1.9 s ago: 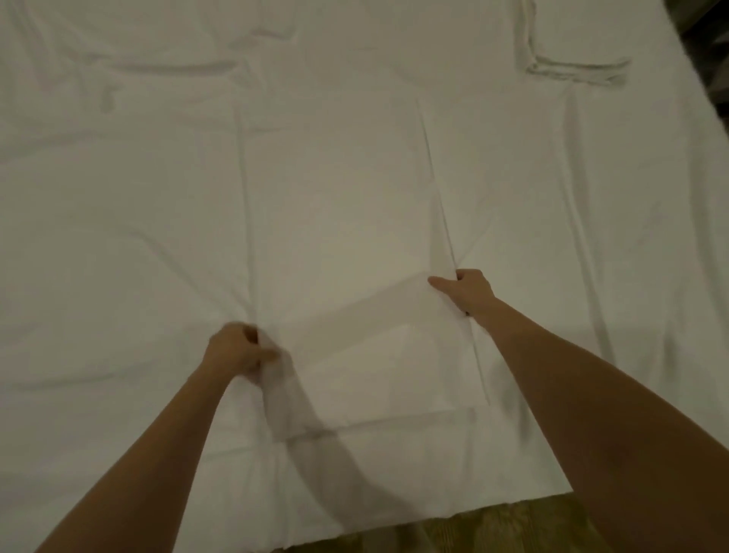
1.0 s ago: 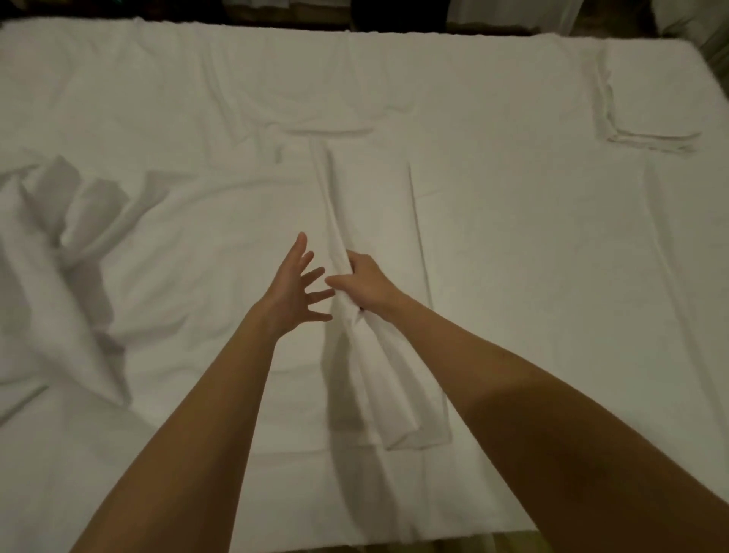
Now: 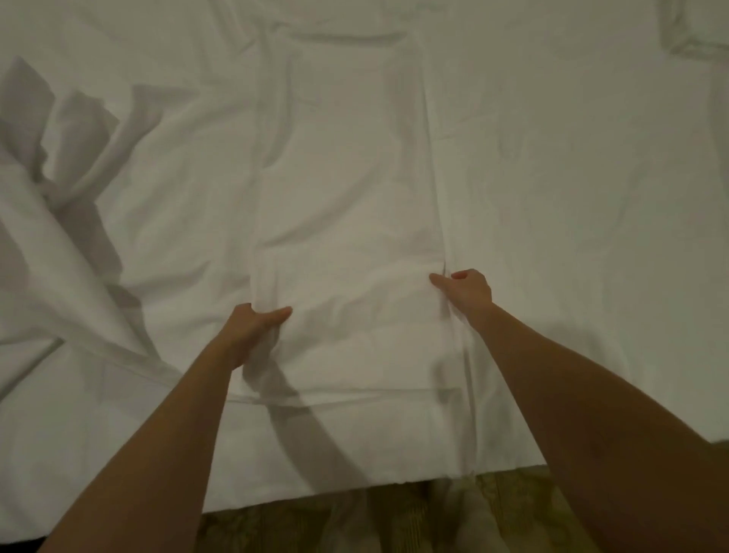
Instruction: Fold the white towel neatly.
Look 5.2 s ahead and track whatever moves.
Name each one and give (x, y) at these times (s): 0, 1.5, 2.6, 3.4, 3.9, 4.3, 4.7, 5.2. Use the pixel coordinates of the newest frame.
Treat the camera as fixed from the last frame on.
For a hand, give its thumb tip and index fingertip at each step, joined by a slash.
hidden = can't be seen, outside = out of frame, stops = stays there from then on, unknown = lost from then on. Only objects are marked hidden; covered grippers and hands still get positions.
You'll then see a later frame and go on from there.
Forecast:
large white towel: (285, 234) (314, 243) (302, 242) (298, 244) (348, 236) (460, 211) (489, 209) (470, 202)
left hand: (292, 311)/(282, 312) (290, 135)/(279, 148) (295, 250)/(285, 258) (311, 274)/(260, 245) (462, 255)/(443, 225) (580, 257)/(560, 226) (570, 270)/(555, 242) (436, 270)/(422, 273)
right hand: (430, 277)/(449, 282) (411, 126)/(417, 147) (409, 192)/(414, 201) (421, 215)/(422, 230) (474, 193)/(471, 203) (608, 187)/(599, 197) (612, 254)/(600, 267) (614, 324)/(608, 335)

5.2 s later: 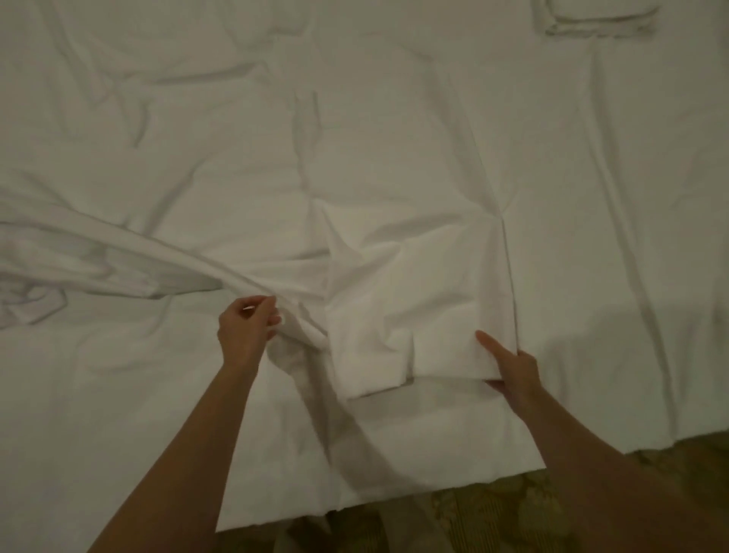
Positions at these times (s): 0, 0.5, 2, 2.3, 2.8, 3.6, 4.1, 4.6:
large white towel: (325, 222) (276, 228) (230, 257) (214, 264) (199, 272) (226, 238) (219, 232) (193, 248)
left hand: (273, 299)/(266, 302) (211, 257)/(215, 267) (197, 404)/(197, 404) (201, 412)/(204, 436) (113, 198)/(120, 192) (132, 137)/(130, 144) (141, 138)/(126, 152) (88, 200)/(75, 176)
right hand: (476, 336)/(487, 346) (360, 335)/(356, 333) (291, 410)/(299, 399) (270, 445)/(268, 458) (234, 201)/(242, 195) (229, 125)/(246, 131) (222, 137)/(237, 130) (217, 137)/(202, 107)

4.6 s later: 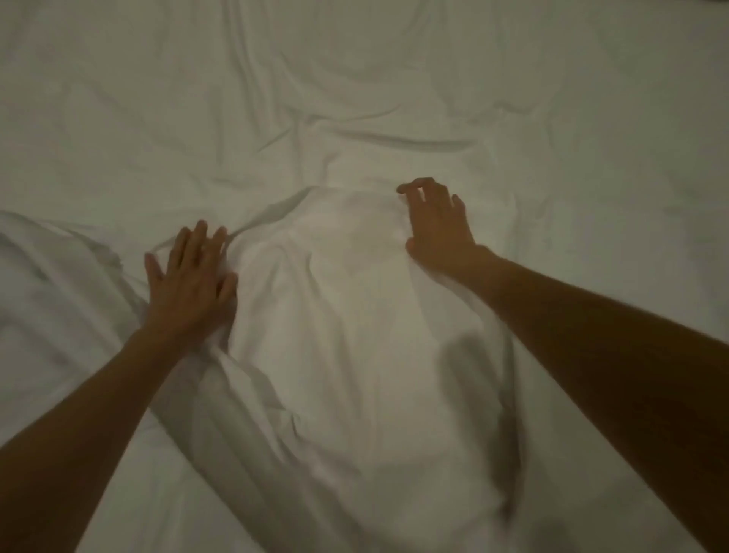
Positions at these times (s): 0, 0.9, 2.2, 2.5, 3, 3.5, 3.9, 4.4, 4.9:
large white towel: (342, 365) (200, 437) (75, 410) outside outside (47, 421) (61, 398) (75, 391) (77, 403)
left hand: (234, 277)/(220, 235) (99, 443)/(75, 433) outside outside outside outside outside outside outside
right hand: (415, 235)/(403, 189) (171, 527)/(190, 546) outside outside outside outside/(15, 310) (70, 286)/(101, 271) (110, 248)/(131, 239) (99, 262)/(89, 211)

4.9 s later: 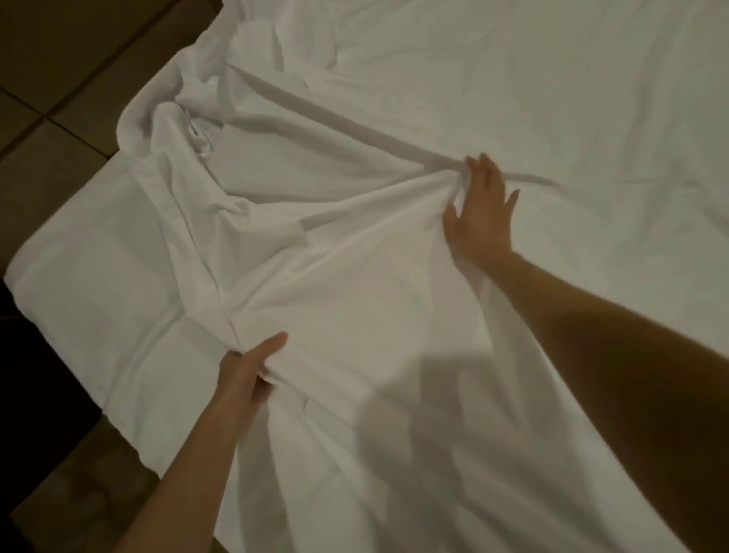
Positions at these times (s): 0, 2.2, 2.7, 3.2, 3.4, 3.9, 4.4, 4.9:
large white towel: (359, 291) (510, 434) (567, 471) (578, 469) (576, 483) (587, 494) (602, 509) (588, 502)
right hand: (452, 204)/(473, 161) outside outside outside outside outside outside outside

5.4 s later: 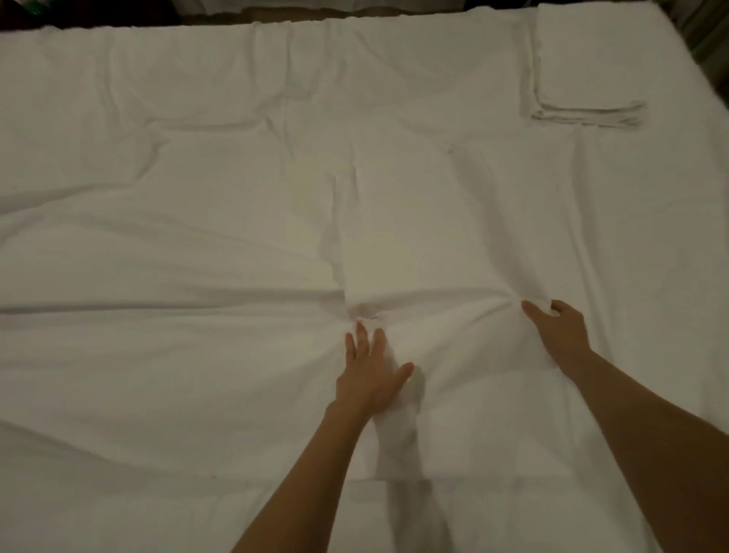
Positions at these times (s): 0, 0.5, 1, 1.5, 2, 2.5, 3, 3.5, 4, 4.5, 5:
large white towel: (302, 314) (311, 317) (276, 318) (276, 318) (326, 307) (336, 288) (337, 293) (332, 322) (291, 306) (116, 331) (149, 323)
left hand: (409, 361)/(377, 325) (389, 434)/(365, 383) (324, 358)/(324, 354) (255, 207)/(252, 198) (302, 179)/(292, 188) (324, 154)/(317, 165) (370, 216)/(363, 196) (355, 315)/(347, 292) (319, 258)/(324, 271) (131, 234)/(188, 257) (154, 326)/(162, 327)
right hand: (519, 303)/(534, 305) (512, 367)/(531, 369) (455, 313)/(468, 286) (350, 210)/(359, 196) (358, 157)/(374, 163) (369, 136)/(388, 153) (466, 152)/(487, 137) (496, 262)/(510, 281) (409, 212)/(412, 194) (146, 275)/(144, 243) (185, 345)/(185, 333)

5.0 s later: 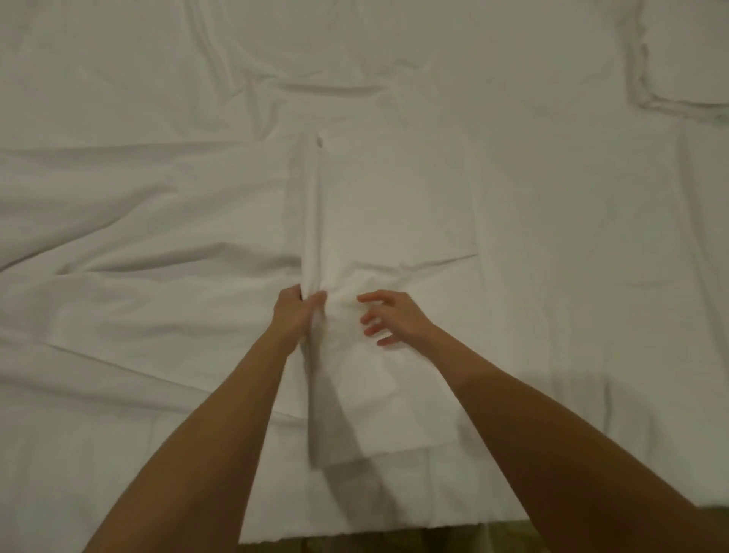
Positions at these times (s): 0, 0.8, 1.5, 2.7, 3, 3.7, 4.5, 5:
large white towel: (273, 291) (298, 284) (294, 294) (303, 299) (311, 300) (348, 277) (310, 296) (331, 279)
left hand: (321, 294)/(318, 296) (351, 432)/(331, 425) (328, 434)/(317, 429) (415, 307)/(392, 275) (383, 226)/(368, 198) (399, 145)/(391, 153) (323, 245)/(296, 220) (412, 270)/(380, 243)
right hand: (370, 313)/(359, 301) (479, 417)/(462, 447) (495, 410)/(479, 413) (432, 276)/(446, 259) (445, 219)/(453, 214) (438, 135)/(451, 159) (444, 203)/(449, 226) (461, 247)/(462, 260)

